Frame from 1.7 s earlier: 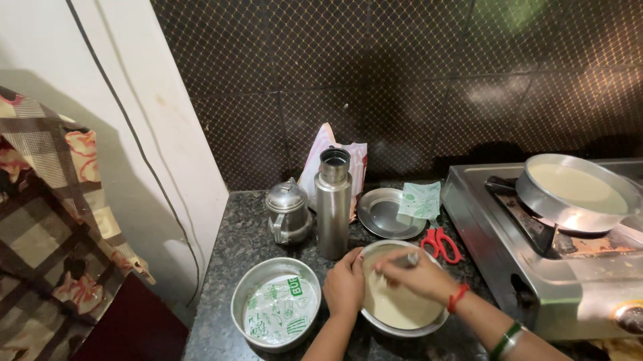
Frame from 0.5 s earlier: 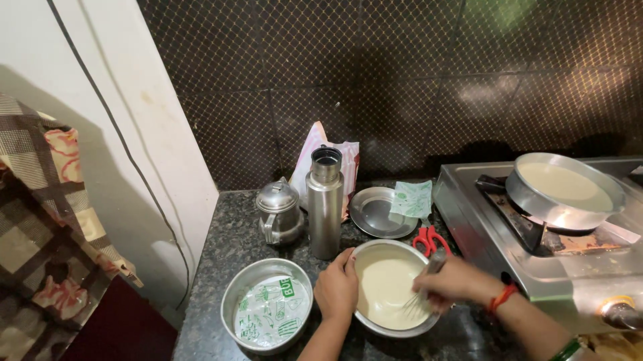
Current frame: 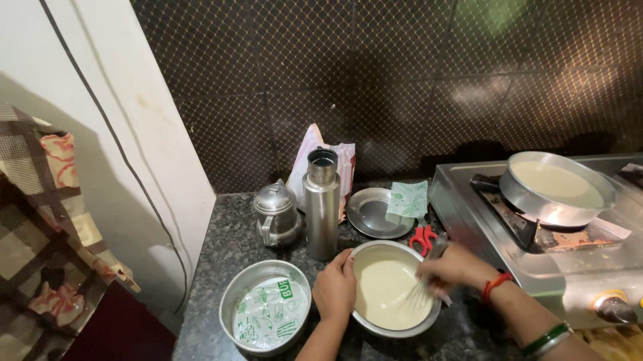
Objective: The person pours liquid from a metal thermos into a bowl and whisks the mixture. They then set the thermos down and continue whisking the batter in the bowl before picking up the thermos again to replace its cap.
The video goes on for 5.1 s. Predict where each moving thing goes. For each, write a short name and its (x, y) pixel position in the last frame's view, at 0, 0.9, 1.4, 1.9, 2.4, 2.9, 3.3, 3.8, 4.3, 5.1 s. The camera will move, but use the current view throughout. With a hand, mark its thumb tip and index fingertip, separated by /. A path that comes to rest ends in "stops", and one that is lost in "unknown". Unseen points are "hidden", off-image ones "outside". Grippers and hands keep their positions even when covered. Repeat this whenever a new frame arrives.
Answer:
steel wire whisk: (425, 275) (399, 283) (389, 276) (391, 272) (385, 272) (384, 270) (399, 260) (436, 235) (443, 226) (391, 253)
right hand: (417, 268)/(419, 277) (386, 284)/(384, 293) (377, 274)/(374, 284) (378, 272)/(373, 282) (377, 267)/(369, 276) (375, 268)/(372, 276) (387, 258)/(388, 265) (436, 223)/(421, 235) (441, 214)/(423, 226) (381, 257)/(383, 258)

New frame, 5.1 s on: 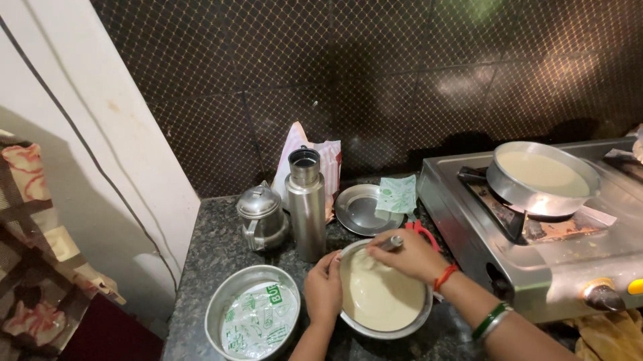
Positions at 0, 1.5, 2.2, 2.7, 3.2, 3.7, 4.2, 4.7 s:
steel wire whisk: (381, 252) (367, 264) (387, 248) (372, 253) (370, 258) (367, 258) (377, 263) (377, 272)
right hand: (370, 256)/(372, 257) (355, 273)/(359, 281) (377, 249)/(392, 255) (362, 252)/(366, 256) (363, 260)/(364, 261) (358, 266)/(361, 268) (366, 268)/(363, 272) (375, 264)/(366, 270)

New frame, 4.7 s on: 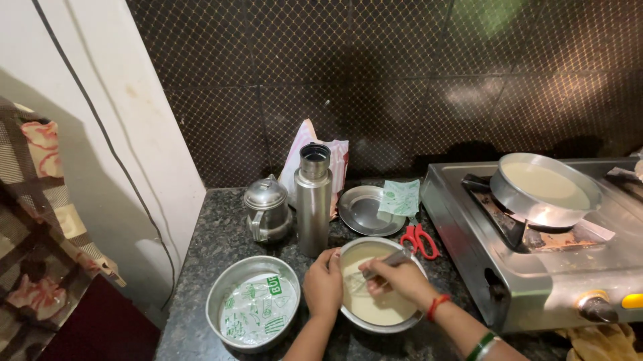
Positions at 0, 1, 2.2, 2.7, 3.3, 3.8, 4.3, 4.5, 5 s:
steel wire whisk: (376, 271) (424, 229) (387, 271) (391, 251) (387, 252) (396, 275) (404, 253) (389, 282) (411, 253)
right hand: (374, 262)/(365, 268) (423, 221)/(407, 229) (382, 264)/(380, 273) (382, 255)/(386, 261) (379, 260)/(384, 262) (386, 275)/(388, 276) (393, 260)/(399, 260) (383, 279)/(383, 285) (396, 258)/(391, 265)

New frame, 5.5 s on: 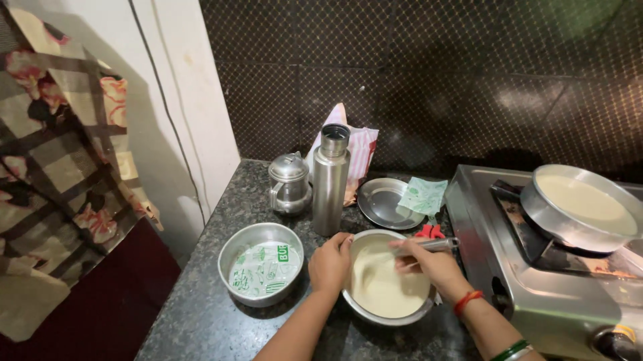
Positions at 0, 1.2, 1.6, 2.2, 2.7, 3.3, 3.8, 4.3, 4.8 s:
steel wire whisk: (411, 253) (421, 258) (410, 264) (402, 254) (414, 257) (417, 267) (404, 256) (409, 254) (412, 256)
right hand: (400, 251)/(389, 258) (409, 260)/(401, 268) (400, 256)/(391, 262) (392, 256)/(381, 258) (403, 255)/(396, 264) (407, 261)/(399, 269) (394, 254)/(384, 260) (395, 253)/(383, 258) (401, 255)/(391, 259)

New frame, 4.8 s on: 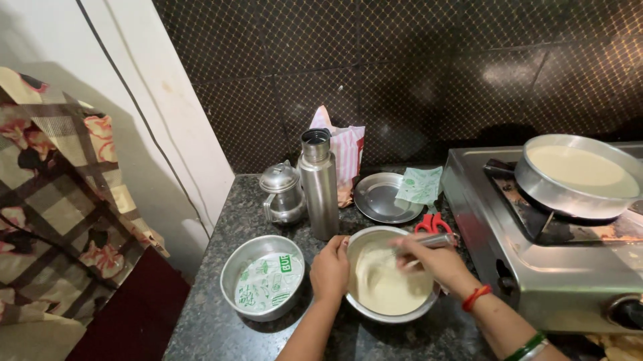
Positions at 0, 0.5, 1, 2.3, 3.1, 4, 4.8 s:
steel wire whisk: (411, 249) (415, 249) (421, 258) (400, 252) (409, 249) (395, 261) (369, 248)
right hand: (400, 249)/(390, 254) (400, 251)/(393, 260) (409, 252)/(405, 258) (388, 255)/(392, 254) (398, 253)/(407, 261) (388, 258)/(389, 267) (360, 249)/(367, 255)

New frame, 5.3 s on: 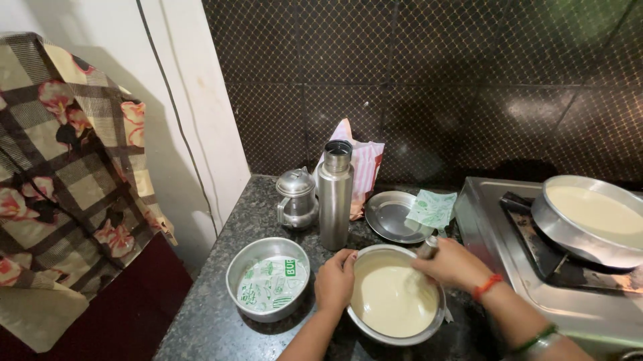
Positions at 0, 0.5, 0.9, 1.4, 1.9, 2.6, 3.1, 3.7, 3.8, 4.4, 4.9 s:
steel wire whisk: (422, 264) (419, 285) (398, 280) (410, 271) (440, 211) (395, 268) (392, 273) stops
steel thermos bottle: (335, 204) (335, 204) (335, 204) (335, 204) (335, 204) (324, 209) (329, 199) (328, 189) (331, 190) (327, 187) (348, 186)
steel and black thermos cap: (338, 154) (338, 154) (338, 154) (338, 154) (338, 154) (328, 161) (330, 156) (325, 152) (330, 153) (376, 185) (390, 217)
left hand: (353, 254)/(354, 254) (352, 254)/(354, 255) (350, 254)/(351, 254) (348, 255)/(347, 256) (350, 230)/(337, 231) (337, 183)/(319, 157) (344, 182)/(315, 140) (343, 179)/(324, 148) (343, 178)/(328, 149) (348, 198)/(302, 167) (360, 204)/(335, 164)
right hand: (411, 266)/(420, 272) (408, 295)/(412, 298) (386, 281)/(384, 291) (402, 276)/(405, 284) (429, 201)/(421, 212) (401, 235)/(415, 227) (380, 183)/(404, 145) (342, 176)/(343, 143) (340, 172)/(342, 145) (377, 197)/(389, 189) (385, 227)/(383, 200)

